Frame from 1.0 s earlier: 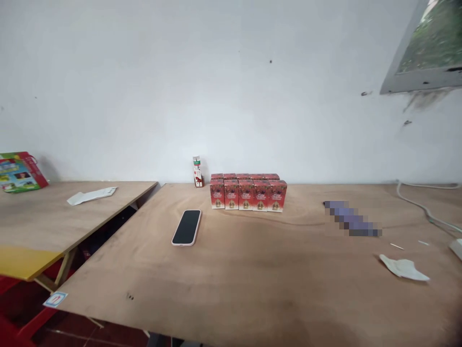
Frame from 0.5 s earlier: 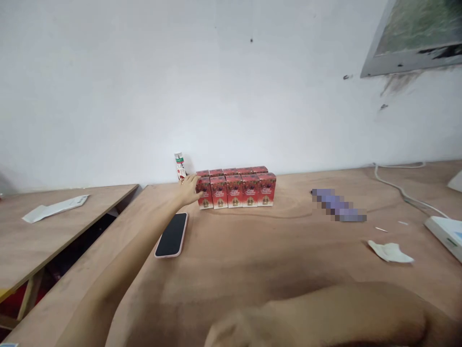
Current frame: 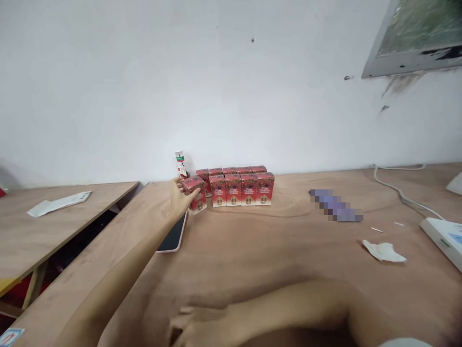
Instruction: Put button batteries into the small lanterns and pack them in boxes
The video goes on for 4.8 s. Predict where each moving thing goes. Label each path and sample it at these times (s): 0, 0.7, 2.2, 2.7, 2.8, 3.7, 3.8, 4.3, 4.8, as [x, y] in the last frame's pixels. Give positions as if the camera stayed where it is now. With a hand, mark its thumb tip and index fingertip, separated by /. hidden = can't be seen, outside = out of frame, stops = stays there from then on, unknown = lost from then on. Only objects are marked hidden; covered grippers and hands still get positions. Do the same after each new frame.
red lantern box: [196, 195] [230, 236] [227, 231] [229, 233] [229, 233] [188, 210] [189, 211] [193, 218] [196, 221]
left hand: [199, 190]/[185, 180] [234, 255]/[226, 223] [219, 242]/[217, 223] [219, 243]/[224, 226] [217, 240]/[224, 225] [188, 210]/[189, 213] [187, 210]/[192, 213] [189, 214]/[202, 217] [200, 220]/[206, 226]
right hand: outside [239, 246]/[236, 220] [253, 233]/[243, 231] [243, 233]/[241, 236] [242, 232]/[242, 235] [244, 193]/[243, 196] [238, 194]/[238, 197] [215, 237]/[208, 228] [218, 238]/[210, 233]

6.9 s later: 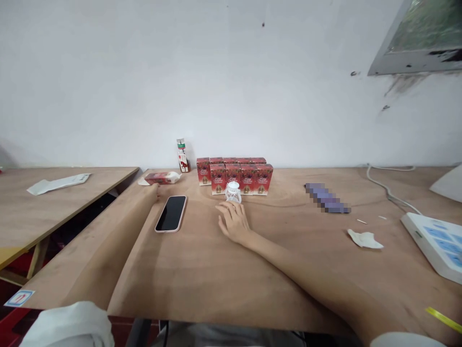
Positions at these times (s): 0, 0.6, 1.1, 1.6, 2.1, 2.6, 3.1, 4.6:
small white lantern: [233, 194] [232, 196] [230, 197] [224, 199] [220, 197] [220, 203] [221, 204] [225, 205]
right hand: [221, 216]/[216, 208] [232, 206]/[226, 199] [230, 205]/[230, 205] [238, 196]/[238, 199] [232, 198]/[233, 201] [236, 195]/[238, 199] [235, 197]/[239, 202] [235, 207]/[232, 194]

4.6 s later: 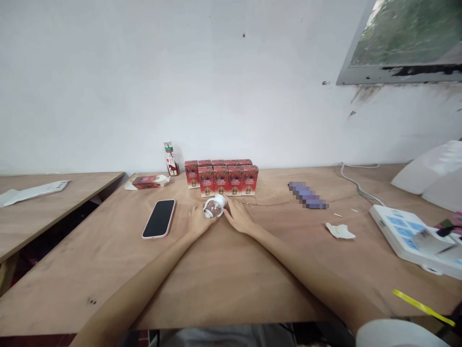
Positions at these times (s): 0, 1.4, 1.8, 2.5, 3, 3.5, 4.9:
small white lantern: [214, 207] [205, 204] [209, 207] [209, 207] [200, 199] [218, 204] [223, 198]
small white battery cover: hidden hidden hidden hidden [232, 208] hidden [258, 216]
right hand: [224, 209]/[221, 197] [240, 199]/[237, 194] [219, 210]/[218, 209] [222, 211]/[220, 214] [235, 211]/[234, 217] [248, 207]/[248, 208] [232, 200]/[230, 203]

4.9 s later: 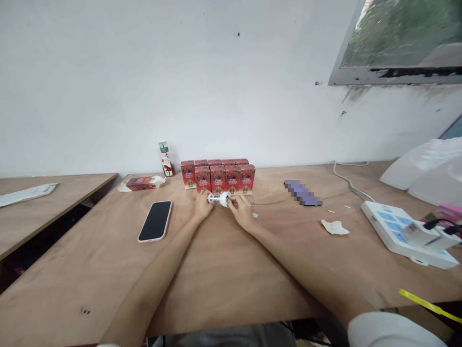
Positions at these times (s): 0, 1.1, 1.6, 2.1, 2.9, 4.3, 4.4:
left hand: [210, 202]/[212, 199] [210, 202]/[212, 199] [210, 202]/[212, 199] [210, 202]/[212, 200] [208, 202]/[212, 197] [211, 192]/[217, 191] [212, 190]/[218, 191]
right hand: [230, 200]/[228, 203] [230, 200]/[228, 204] [230, 200]/[228, 203] [230, 201]/[229, 204] [231, 198]/[234, 199] [233, 212]/[230, 214] [230, 214]/[230, 215]

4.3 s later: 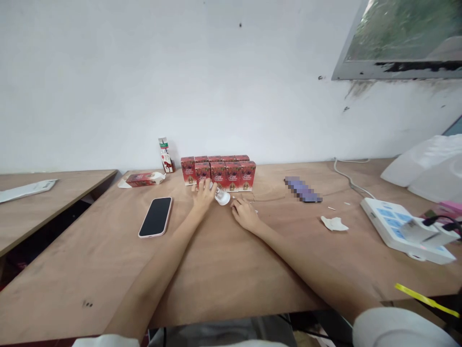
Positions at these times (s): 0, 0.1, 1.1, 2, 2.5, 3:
red lantern box: [202, 173] [202, 173] [202, 173] [201, 176] [221, 185] [219, 212]
left hand: [211, 188]/[217, 188] [212, 186]/[217, 187] [211, 182]/[214, 172] [200, 182]/[200, 171] [197, 185]/[188, 180] [204, 212]/[196, 201]
right hand: [233, 209]/[229, 211] [230, 210]/[230, 211] [238, 201]/[234, 200] [225, 209]/[221, 205] [222, 218]/[230, 195] [231, 208]/[235, 187]

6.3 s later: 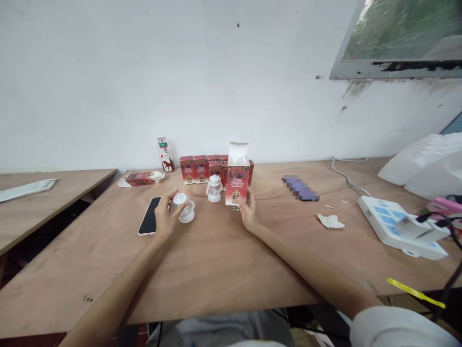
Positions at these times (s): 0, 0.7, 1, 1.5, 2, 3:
red lantern box: [237, 183] [234, 196] [234, 196] [232, 195] [234, 195] [192, 188]
left hand: [186, 200]/[179, 192] [208, 222]/[212, 215] [210, 224]/[214, 209] [212, 231]/[216, 223] [208, 229]/[210, 227] [185, 216]/[185, 213]
right hand: [236, 199]/[240, 189] [224, 216]/[223, 207] [226, 216]/[223, 209] [227, 211]/[224, 202] [230, 209]/[221, 207] [197, 207]/[200, 192]

